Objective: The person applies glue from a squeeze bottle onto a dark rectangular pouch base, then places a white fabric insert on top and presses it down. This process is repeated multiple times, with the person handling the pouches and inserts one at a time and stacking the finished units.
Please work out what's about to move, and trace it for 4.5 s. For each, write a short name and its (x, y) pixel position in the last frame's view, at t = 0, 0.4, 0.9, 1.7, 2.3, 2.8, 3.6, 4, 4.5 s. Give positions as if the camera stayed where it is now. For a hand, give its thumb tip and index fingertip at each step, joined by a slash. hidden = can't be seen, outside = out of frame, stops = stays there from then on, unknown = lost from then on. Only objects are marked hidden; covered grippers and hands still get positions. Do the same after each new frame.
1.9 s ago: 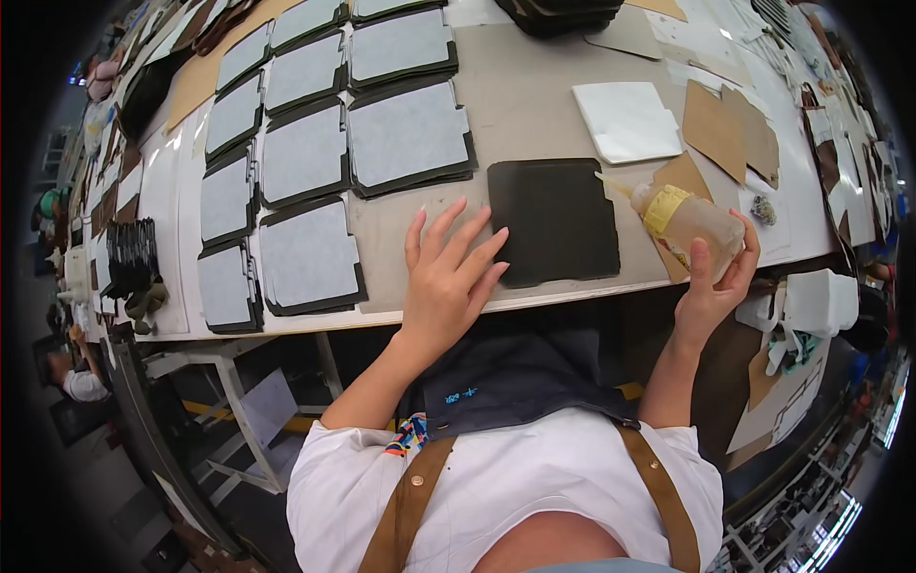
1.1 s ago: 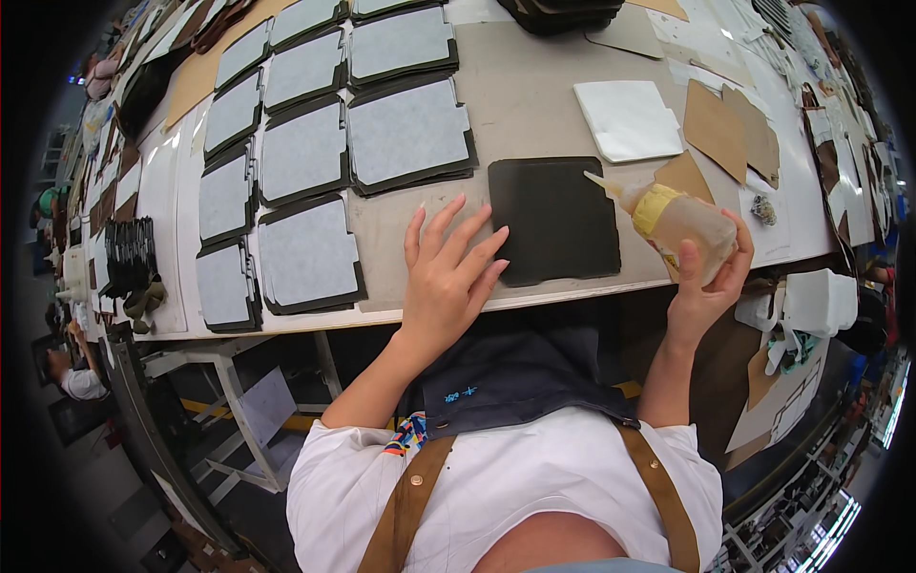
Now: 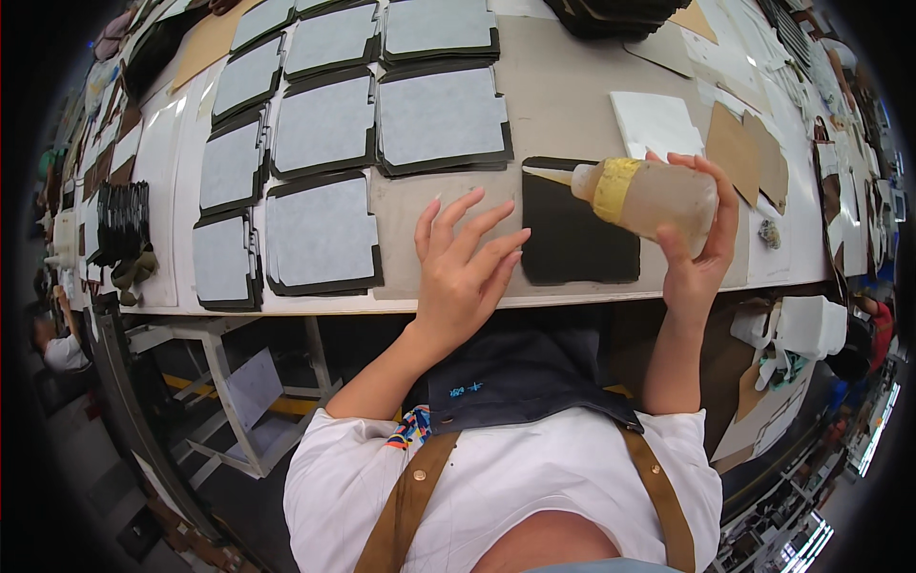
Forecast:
glue squeeze bottle with yellow band: (647, 198) (639, 177) (638, 208) (736, 192) (723, 188) (728, 212) (729, 239) (723, 236) (730, 280)
left hand: (506, 254)/(524, 237) (504, 250)/(516, 234) (488, 241)/(491, 229) (484, 242)/(486, 227) stops
right hand: (653, 226)/(697, 158) (649, 198)/(678, 126) (654, 229)/(666, 147) (772, 209)/(755, 167) (747, 202)/(747, 152) (750, 239)/(750, 165) (751, 272)/(753, 189) (747, 271)/(746, 183) (757, 310)/(751, 235)

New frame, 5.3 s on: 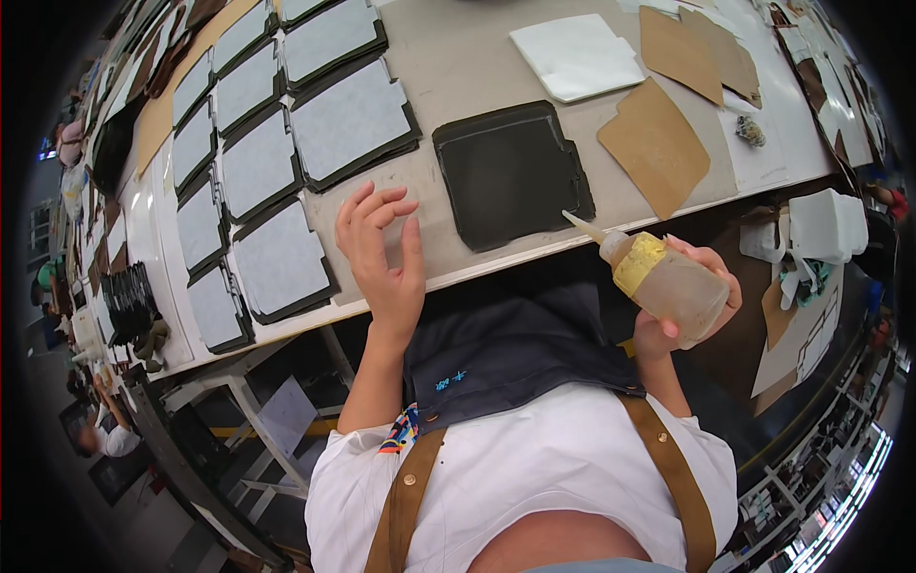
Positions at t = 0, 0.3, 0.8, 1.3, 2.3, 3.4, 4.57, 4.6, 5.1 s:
glue squeeze bottle with yellow band: (666, 281) (632, 288) (618, 267) (720, 174) stops
white fabric insert: (575, 56) (575, 56) (575, 56) (575, 56) (574, 54) (598, 90) (531, 181) (529, 182) (510, 176)
left hand: (414, 220)/(411, 208) (414, 221)/(411, 207) (415, 220)/(412, 206) (408, 222)/(410, 210) (543, 103)/(553, 72) (565, 87)/(575, 85) (477, 208)/(462, 155) (477, 210)/(467, 160) (471, 207)/(463, 173)
right hand: (658, 330)/(725, 268) (607, 348)/(694, 275) (650, 342)/(672, 227) (747, 178)/(775, 169) (584, 69)/(587, 73) (576, 159)/(587, 145) (575, 166)/(581, 166) (573, 165)/(579, 166) (550, 159)/(563, 157)

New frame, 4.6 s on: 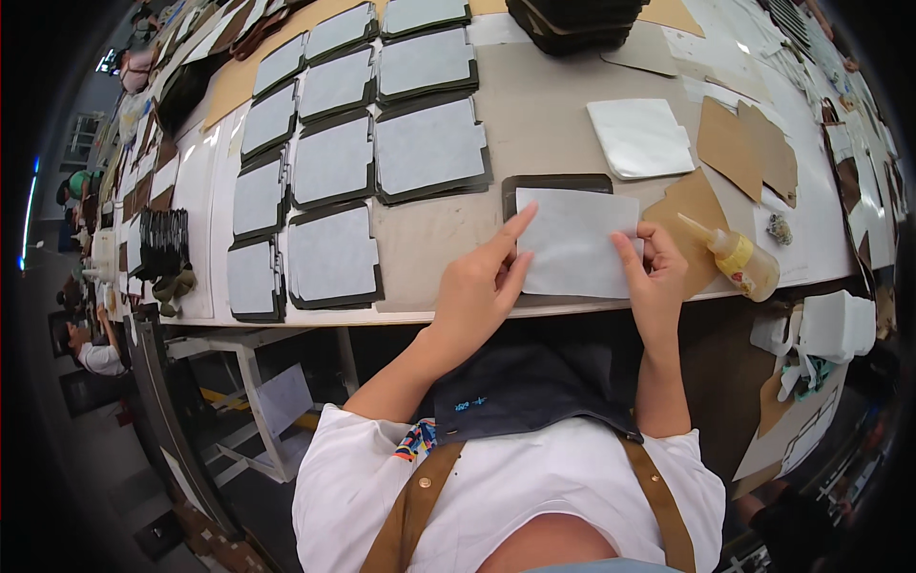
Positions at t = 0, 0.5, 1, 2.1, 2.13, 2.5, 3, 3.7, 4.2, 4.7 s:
dark rectangular pouch base: (564, 232) (564, 232) (564, 232) (564, 232) (564, 232) (564, 232) (564, 232) (559, 233) (561, 233) (451, 131)
white fabric insert: (575, 244) (559, 235) (559, 236) (557, 236) (557, 236) (557, 234) (556, 234) (556, 235) (559, 242) (450, 132)
left hand: (525, 258)/(526, 212) (520, 255)/(520, 222) (519, 256)/(517, 224) (498, 240)/(504, 204) (505, 241)/(510, 202) (527, 256)/(513, 187) (528, 314)/(528, 240) (509, 318)/(518, 273) (488, 261)/(504, 264) (403, 127)/(397, 122)
right hand: (616, 237)/(621, 238) (598, 227)/(609, 227) (601, 227)/(610, 208) (604, 232)/(619, 195) (598, 234)/(613, 193) (572, 256)/(607, 183) (565, 324)/(598, 239) (591, 292)/(595, 281) (599, 289)/(605, 289) (634, 264)/(638, 252)

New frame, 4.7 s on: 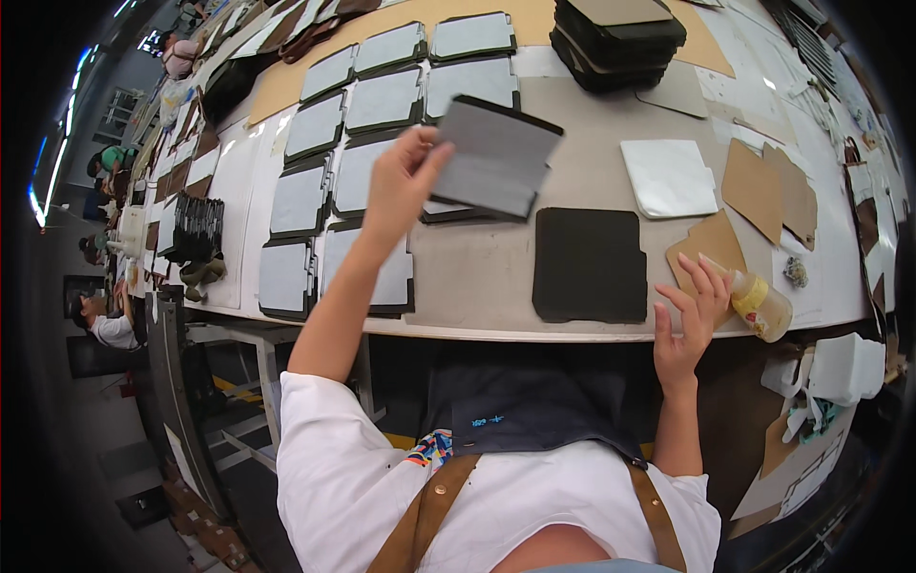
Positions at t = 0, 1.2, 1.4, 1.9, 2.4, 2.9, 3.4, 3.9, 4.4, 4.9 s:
glue squeeze bottle with yellow band: (760, 305) (760, 303) (758, 307) (776, 307) (719, 281) (711, 276) (712, 276) (690, 278) (642, 270) (641, 226)
dark rectangular pouch base: (492, 158) (472, 94) stops
white fabric insert: (491, 159) (471, 91) stops
left hand: (448, 150)/(443, 144) (428, 152)/(425, 143) (492, 259)/(491, 245) (536, 307)/(549, 272) (518, 290)/(532, 279) unknown
right hand: (654, 300)/(659, 289) (770, 319)/(787, 303) (776, 315)/(785, 301) (785, 331)/(805, 306) (716, 292)/(763, 268) (709, 286)/(755, 266) (710, 286)/(755, 266) (687, 287)/(736, 263) (626, 286)/(688, 247) (649, 243)/(688, 180)

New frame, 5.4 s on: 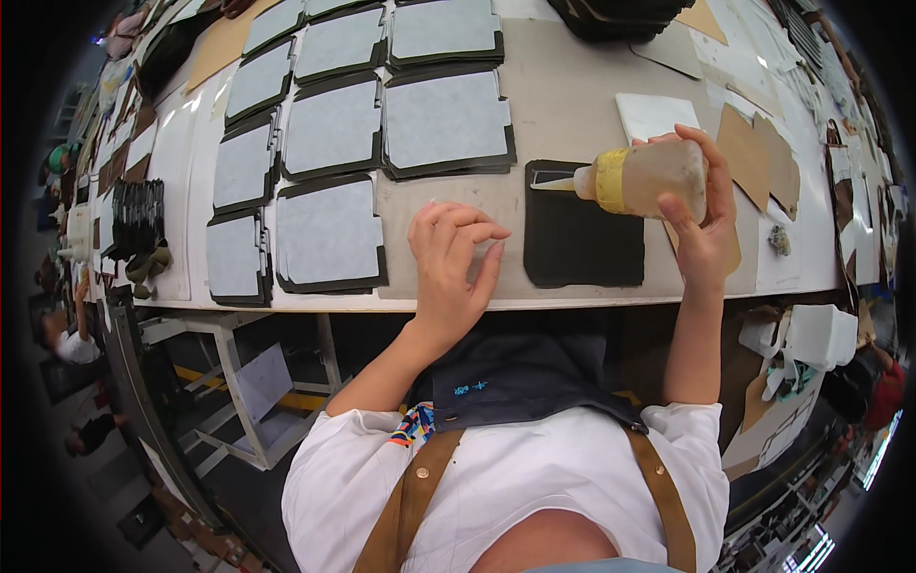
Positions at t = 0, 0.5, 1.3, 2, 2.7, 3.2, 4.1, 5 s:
glue squeeze bottle with yellow band: (644, 180) (642, 238) (731, 188) (731, 212) (735, 242) (727, 241) (701, 342) (626, 344)
right hand: (655, 199)/(680, 128) (661, 262)/(669, 168) (758, 201)/(761, 156) (756, 242)/(761, 167) (759, 280)/(765, 195) (755, 281)/(758, 191) (712, 383)/(746, 336) (592, 405)/(684, 345)

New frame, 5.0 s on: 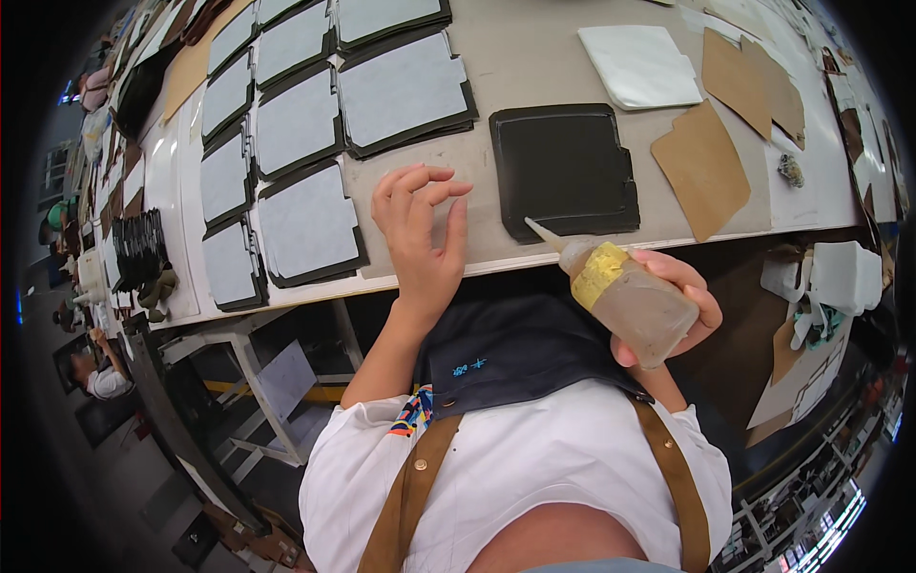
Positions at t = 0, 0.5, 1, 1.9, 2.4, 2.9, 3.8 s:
glue squeeze bottle with yellow band: (630, 297) (770, 236) (762, 214) stops
white fabric insert: (638, 66) (638, 66) (641, 63) (680, 28) (658, 92) (545, 153) (565, 170)
left hand: (460, 205)/(462, 190) (457, 206)/(462, 190) (460, 202)/(463, 187) (601, 100)/(610, 80) (662, 83)/(657, 69) (516, 134)/(539, 126) (521, 187)/(516, 152)
right hand: (595, 369)/(692, 293) (795, 274)/(791, 239) (643, 117)/(645, 96) (719, 49)/(707, 48) (680, 151)/(697, 142) (654, 194)/(678, 166) (616, 164)/(622, 158)

